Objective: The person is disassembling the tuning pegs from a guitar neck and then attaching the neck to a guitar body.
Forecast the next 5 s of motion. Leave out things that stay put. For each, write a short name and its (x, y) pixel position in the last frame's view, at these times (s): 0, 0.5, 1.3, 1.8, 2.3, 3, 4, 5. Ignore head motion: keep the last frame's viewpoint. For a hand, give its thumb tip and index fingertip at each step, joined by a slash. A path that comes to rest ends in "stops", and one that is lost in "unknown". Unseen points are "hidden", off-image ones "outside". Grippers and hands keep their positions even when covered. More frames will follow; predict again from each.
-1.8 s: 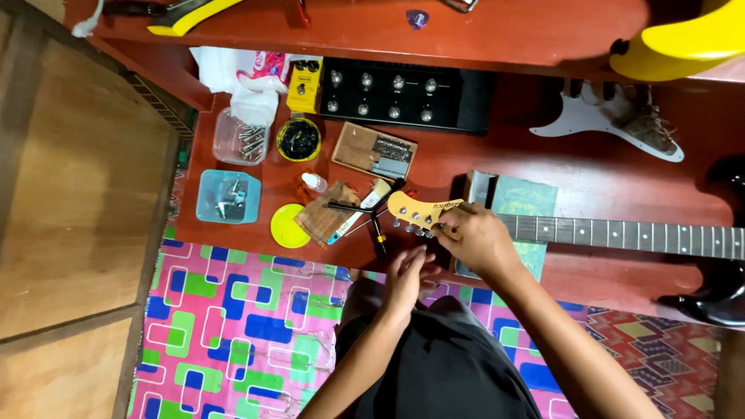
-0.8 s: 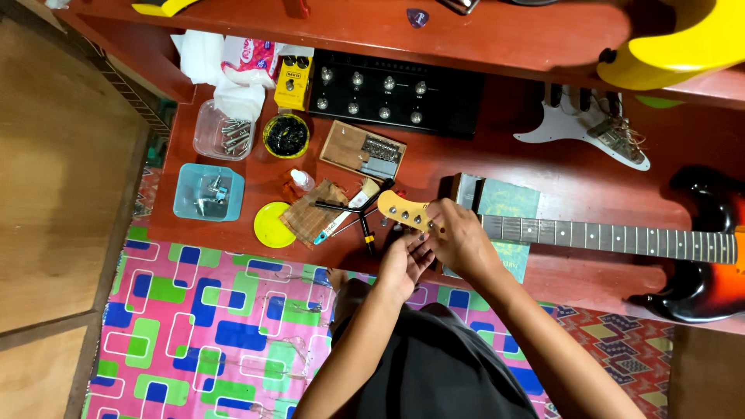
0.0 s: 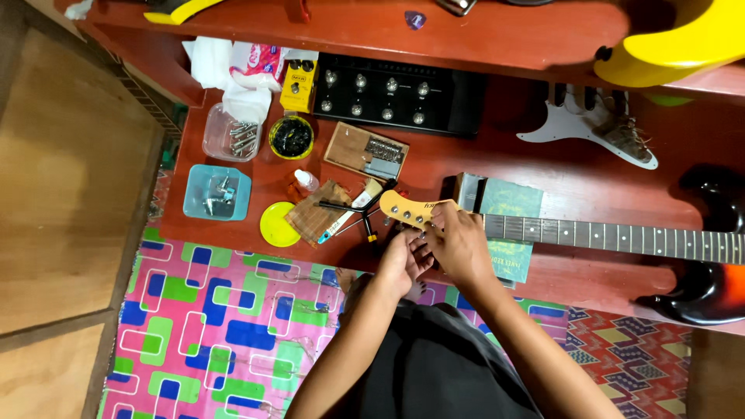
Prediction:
right hand: (431, 229)/(434, 216) (432, 231)/(435, 217) (431, 240)/(433, 212) (427, 228)/(437, 213) (427, 226)/(438, 209) (430, 229)/(427, 212) (443, 239)/(431, 224) (425, 228)/(416, 202)

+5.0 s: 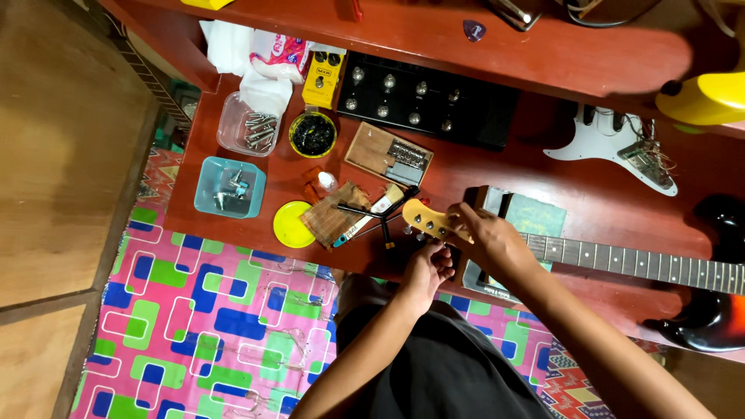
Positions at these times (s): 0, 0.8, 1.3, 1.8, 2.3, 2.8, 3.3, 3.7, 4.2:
chrome tuning peg: (443, 244) (445, 246) (435, 264) (281, 238) (221, 172) (212, 168) (177, 165) (172, 166) (180, 174)
small metal tuner nut: hidden (448, 231) (464, 239) (372, 247) (224, 173) (224, 171) (209, 167) (204, 167) hidden
left hand: (442, 244)/(442, 249) (446, 244)/(448, 253) (435, 266)/(437, 271) (274, 244)/(279, 234) (212, 171)/(218, 177) (210, 178)/(210, 177) (198, 168)/(205, 163) (191, 171)/(197, 165) (175, 171)/(179, 168)
right hand: (453, 243)/(446, 216) (455, 244)/(448, 219) (460, 244)/(481, 224) (366, 253)/(382, 238) (222, 186)/(223, 171) (227, 185)/(221, 164) (200, 179)/(215, 155) (196, 172)/(217, 165) (241, 181)/(235, 177)

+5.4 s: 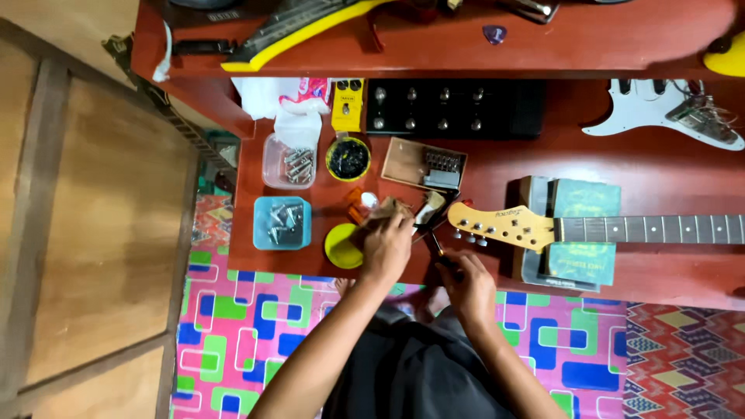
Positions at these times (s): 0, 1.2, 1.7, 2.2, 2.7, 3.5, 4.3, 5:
black Y-shaped socket wrench: (428, 230) (503, 221) (520, 224) (514, 218) (514, 219) (535, 220) (513, 221) (519, 217)
left hand: (407, 231)/(411, 223) (507, 246)/(498, 237) (510, 254)/(511, 244) (559, 150)/(537, 148) (492, 146)/(509, 189) (565, 280)/(562, 289) (492, 191)/(518, 178) (549, 132)/(542, 142)
right hand: (434, 265)/(444, 255) (497, 236)/(504, 228) (552, 234)/(542, 212) (512, 227)/(504, 237) (542, 227)/(549, 223) (557, 220)/(524, 244) (556, 219)/(543, 236) (517, 256)/(530, 227)

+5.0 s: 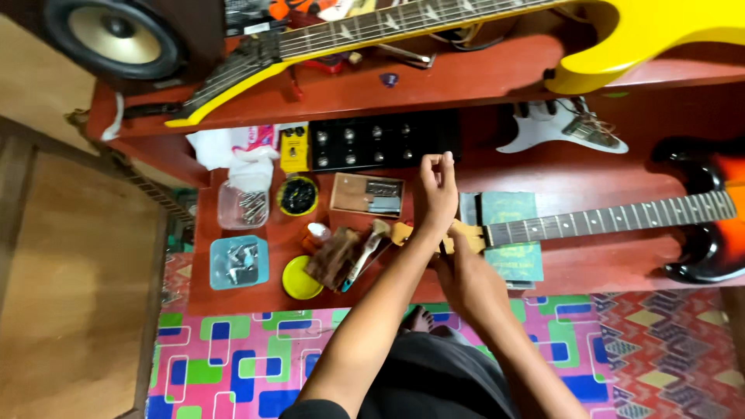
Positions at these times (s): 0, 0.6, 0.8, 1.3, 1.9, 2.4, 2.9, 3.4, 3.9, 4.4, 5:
black Y-shaped socket wrench: (439, 230) (442, 227) (452, 213) hidden hidden (369, 247) (382, 230) stops
left hand: (448, 156)/(448, 165) (403, 163)/(425, 202) (467, 237)/(474, 262) (426, 190)/(448, 177) (451, 269)/(465, 273) (374, 256)/(382, 263) (379, 237)/(384, 240) (379, 238)/(385, 233) (382, 246)/(375, 228) (452, 277)/(444, 264) (428, 257)/(427, 257)
right hand: (436, 262)/(445, 236) (482, 223)/(476, 231) (448, 182)/(450, 196) (449, 234)/(453, 239) (397, 227)/(422, 220) (415, 210)/(442, 240) (415, 218)/(430, 225) (427, 256)/(428, 244) (427, 253)/(434, 249) stops

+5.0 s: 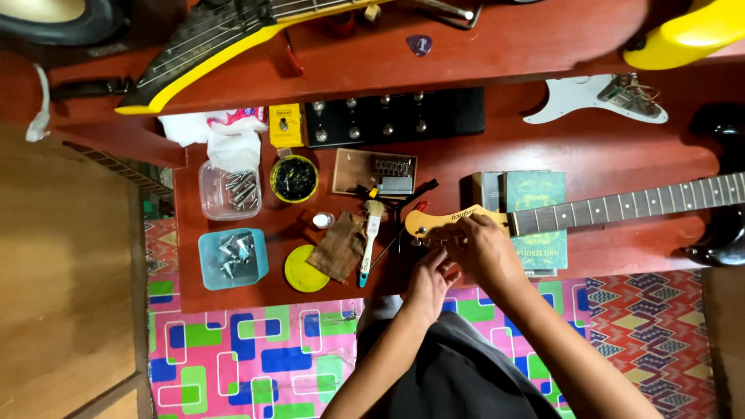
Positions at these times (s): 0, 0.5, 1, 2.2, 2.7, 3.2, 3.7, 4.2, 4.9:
right hand: (447, 243)/(455, 239) (448, 247)/(445, 231) (448, 244)/(452, 226) (447, 240)/(449, 230) (445, 250)/(443, 229) (453, 245)/(439, 233) (447, 246)/(432, 238) (451, 249)/(446, 238) (457, 246)/(443, 227)

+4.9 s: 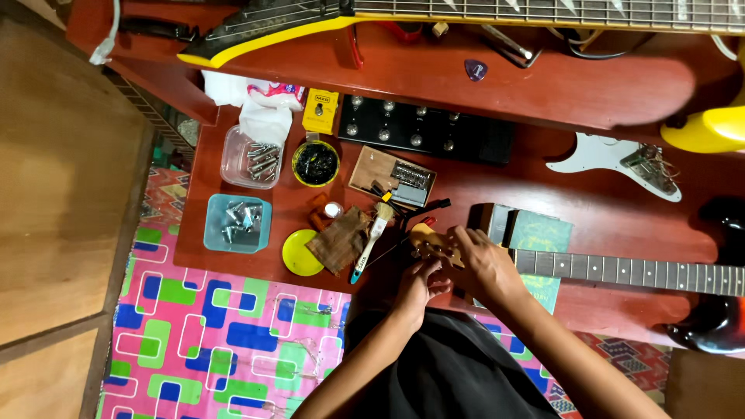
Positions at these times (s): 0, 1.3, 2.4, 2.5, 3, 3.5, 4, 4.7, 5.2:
chrome tuning peg: (436, 257) (438, 258) (423, 280) (433, 278) (367, 253) (202, 264) (186, 263) (204, 263) (212, 234)
small metal tuner nut: (448, 247) hidden (483, 244) (478, 252) (377, 256) (234, 267) (204, 266) (217, 263) hidden
left hand: (440, 260)/(443, 266) (446, 261)/(444, 268) (437, 274)/(420, 272) (449, 275)/(444, 264) (361, 259)/(374, 250) (197, 267)/(207, 262) (178, 265)/(187, 263) (188, 268)/(197, 259) (206, 245)/(209, 239)
right hand: (458, 266)/(451, 244) (456, 265)/(451, 231) (481, 247)/(498, 233) (481, 259)/(496, 246) (372, 271)/(376, 265) (237, 279)/(236, 268) (195, 276)/(204, 265) (217, 259)/(226, 266) (199, 243)/(207, 237)

